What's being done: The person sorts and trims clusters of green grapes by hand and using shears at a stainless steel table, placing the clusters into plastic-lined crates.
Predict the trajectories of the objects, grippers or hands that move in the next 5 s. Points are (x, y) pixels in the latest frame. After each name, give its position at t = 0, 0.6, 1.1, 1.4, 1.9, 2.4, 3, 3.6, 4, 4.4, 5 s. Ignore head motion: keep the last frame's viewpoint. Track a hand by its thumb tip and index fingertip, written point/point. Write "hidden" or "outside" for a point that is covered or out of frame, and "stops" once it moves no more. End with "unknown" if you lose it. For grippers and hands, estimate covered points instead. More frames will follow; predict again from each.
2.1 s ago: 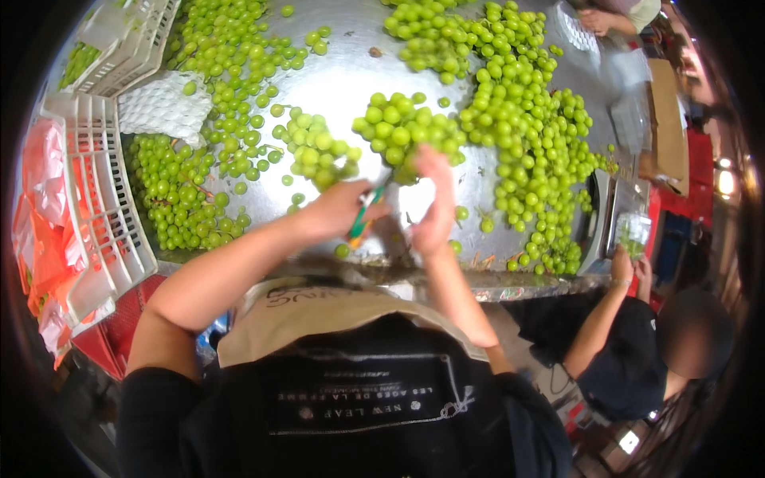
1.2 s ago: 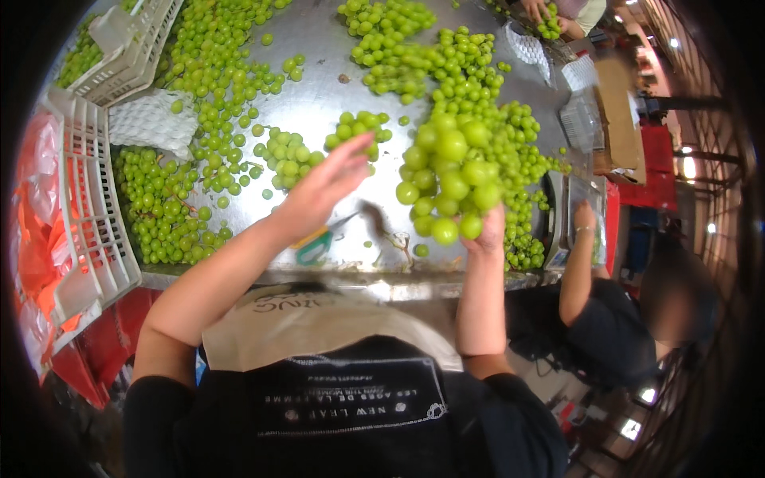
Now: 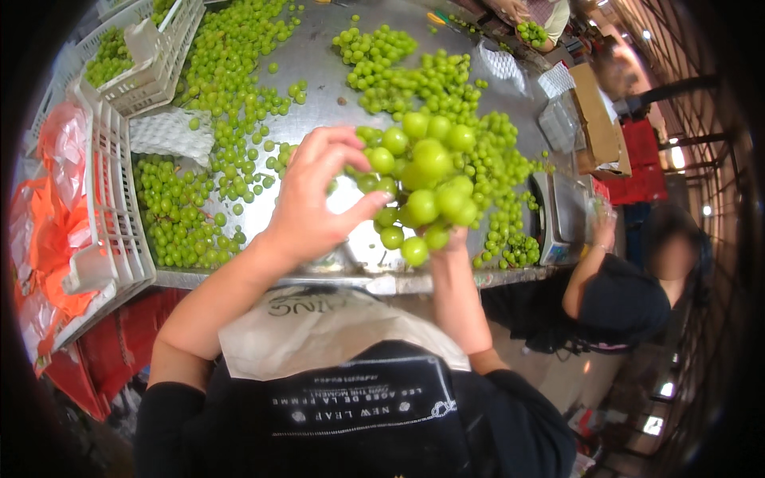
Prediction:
large green grape cluster: (421, 182) (355, 183) (352, 183) (359, 185) (368, 182) (333, 199) (347, 172) (415, 167) (394, 176) (390, 180) (423, 181)
left hand: (375, 192)/(365, 165) (325, 139)/(377, 147) (318, 144)/(369, 147) (309, 147)/(333, 134) (338, 214)/(333, 186) (297, 153)/(359, 159) (336, 182)/(339, 152) (344, 186)/(340, 126) (364, 187)/(373, 161) (373, 198)/(368, 172) (340, 185)/(344, 148)
right hand: (449, 182)/(424, 161) (394, 194)/(399, 187) (399, 199)/(391, 184) (410, 195)/(402, 179) (417, 194)/(405, 178) (398, 198)/(394, 170) (384, 162)/(375, 170) (430, 151)/(405, 136) (422, 155)/(400, 144) (421, 161)/(400, 152) (438, 168)/(409, 151)

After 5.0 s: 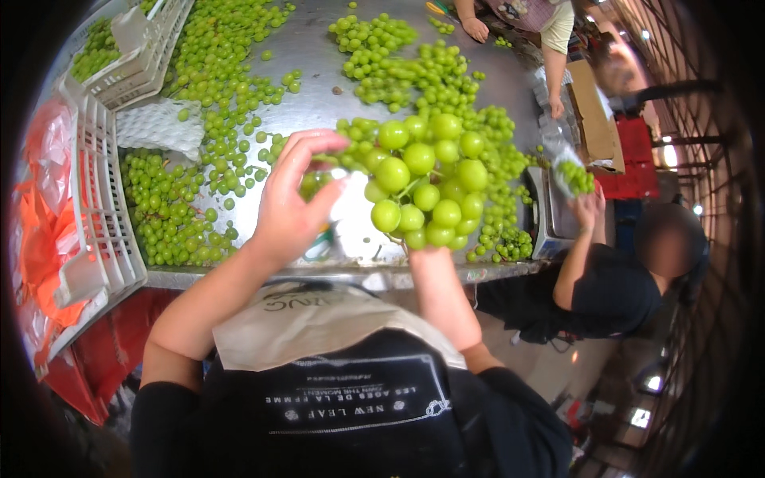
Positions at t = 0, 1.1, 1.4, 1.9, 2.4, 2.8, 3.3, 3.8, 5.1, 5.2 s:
large green grape cluster: (427, 182) (433, 155) (426, 153) (423, 158) (401, 174) (440, 165) (444, 161) (444, 161) hidden hidden
compact green grape cluster: (356, 140) (356, 140) (356, 140) (356, 140) (356, 140) (356, 140) (356, 140) (361, 135) (395, 152) (395, 155)
left hand: (341, 185)/(346, 146) (390, 205)/(389, 180) (389, 197)/(388, 188) (375, 189)/(367, 166) (352, 194)/(352, 174) (316, 187)/(319, 170) (308, 196)/(311, 180) (306, 189)/(309, 174) (378, 170)/(374, 146) (374, 172)/(368, 151)
right hand: (441, 167)/(411, 148) (456, 163)/(433, 146) (440, 163)/(427, 148) (437, 161)/(420, 147) (419, 176)/(415, 181) (448, 167)/(452, 165) (336, 168)/(361, 124) (372, 147)/(376, 135) (426, 165)/(386, 135) (421, 173)/(384, 142)

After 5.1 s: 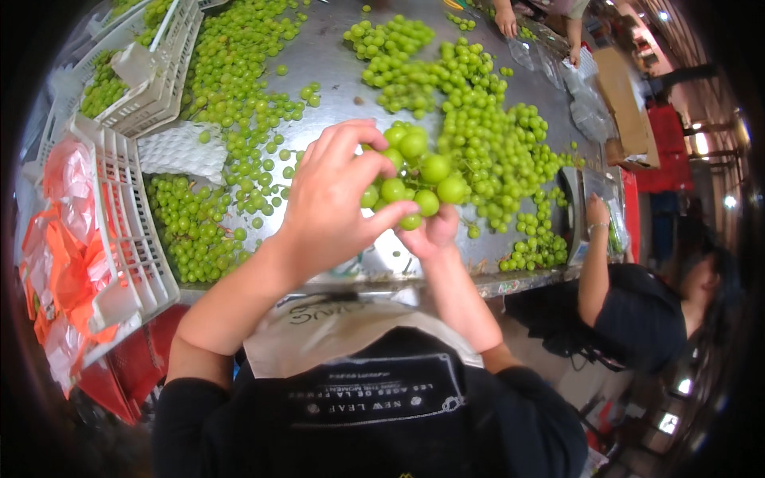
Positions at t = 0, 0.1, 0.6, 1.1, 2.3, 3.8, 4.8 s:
compact green grape cluster: (414, 174) (412, 181) (417, 202) (406, 224) (429, 193) (399, 230) (415, 206)
left hand: (394, 199)/(387, 176) (390, 202)/(381, 182) (387, 226)/(393, 206) (379, 241)/(368, 229) (419, 261)/(404, 141) (396, 196)/(395, 193) (391, 220)/(397, 197)
right hand: (447, 187)/(405, 153) (441, 196)/(404, 160) (437, 206)/(410, 172) (421, 213)/(390, 181) (488, 181)/(419, 152) (436, 201)/(394, 173) (442, 190)/(421, 161)

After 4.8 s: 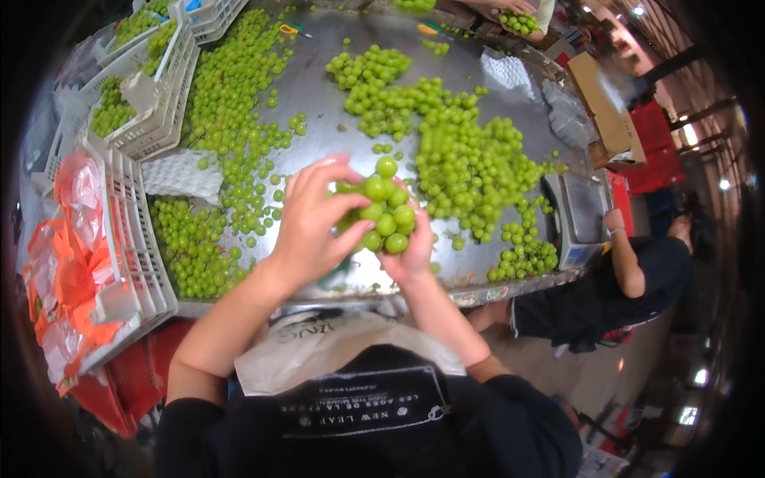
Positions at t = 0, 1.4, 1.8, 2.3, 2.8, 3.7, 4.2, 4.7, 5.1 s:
compact green grape cluster: (382, 209) (438, 203) (438, 213) (411, 201) (416, 186) (422, 225) (432, 240) (518, 218) (523, 172)
left hand: (362, 223)/(363, 200) (365, 231)/(354, 165) (375, 226)/(375, 178) (387, 228)/(385, 171) (403, 251)/(382, 154) (371, 222)/(375, 194) (384, 235)/(392, 199) (327, 230)/(330, 202) (331, 237)/(331, 209)
right hand: (409, 196)/(391, 174) (464, 189)/(437, 171) (464, 194)/(432, 163) (420, 214)/(447, 153) (468, 184)/(425, 158) (442, 211)/(408, 190) (476, 220)/(414, 196) (543, 217)/(529, 209) (513, 178)/(516, 185)

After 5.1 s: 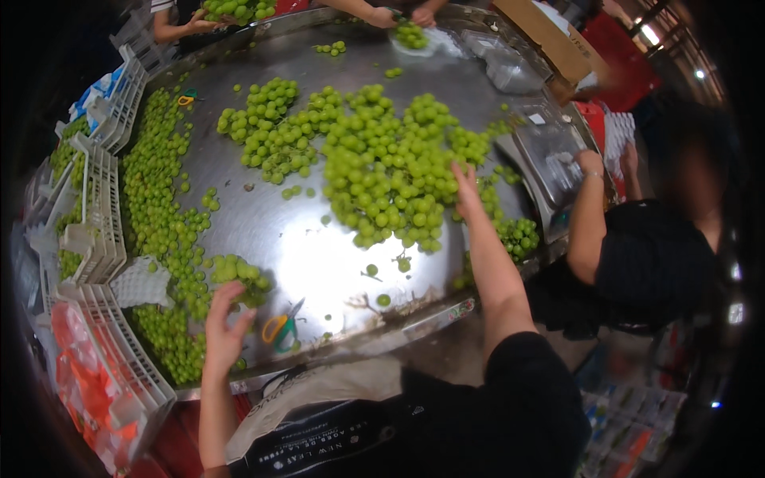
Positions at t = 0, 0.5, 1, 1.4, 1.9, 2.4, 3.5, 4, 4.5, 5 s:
elongated pale green grape cluster: (238, 277) (238, 277) (238, 277) (258, 261) (258, 274) (244, 273) (223, 279) (259, 255) (273, 309) (258, 328)
left hand: (251, 315)/(242, 289) (221, 310)/(211, 290) (234, 305)/(220, 278) (237, 287)/(231, 258) (221, 254)/(238, 239) (209, 276)/(241, 252) (197, 292)/(225, 261) (257, 336)/(219, 285) (205, 292)/(209, 269) (218, 300)/(228, 282)
right hand: (453, 162)/(465, 164) (458, 165)/(480, 153) (259, 303)/(248, 251) (280, 255)/(277, 242) (285, 256)/(274, 246) (249, 261)/(255, 211) (254, 291)/(245, 260) (283, 243)/(265, 214) (280, 264)/(255, 248) (272, 276)/(250, 281)

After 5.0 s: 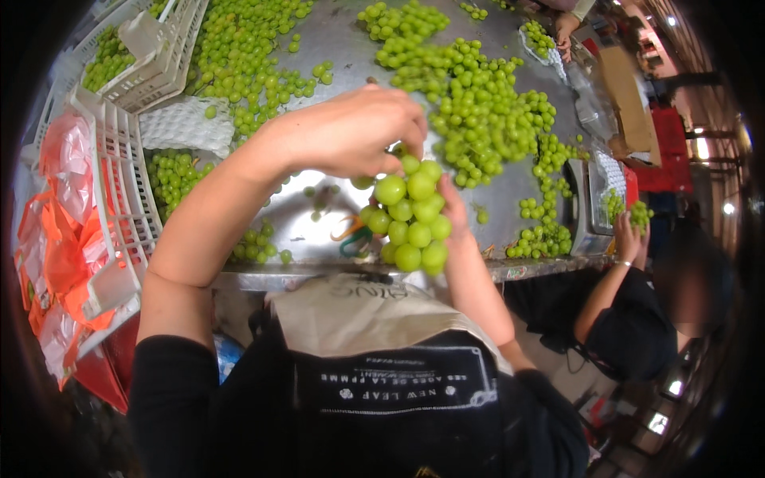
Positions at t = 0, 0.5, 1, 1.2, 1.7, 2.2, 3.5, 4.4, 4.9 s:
elongated pale green grape cluster: (408, 214) (415, 200) (457, 172) (453, 169) (456, 161) (454, 134) (484, 143) (476, 161) (458, 127)
left hand: (388, 165)/(411, 152) (408, 116)/(416, 105) (425, 196)/(436, 167) (425, 181)/(427, 154) (429, 205)/(433, 183) (430, 158)/(420, 100) (410, 182)/(428, 177) (424, 187)/(417, 138) (448, 195)/(409, 108)
right hand: (445, 170)/(388, 164) (456, 157)/(398, 154) (488, 153)/(445, 135) (485, 153)/(444, 137) (495, 155)/(451, 137) (517, 144)/(491, 116) (551, 165)/(495, 99) (546, 191)/(473, 111) (504, 204)/(517, 116)

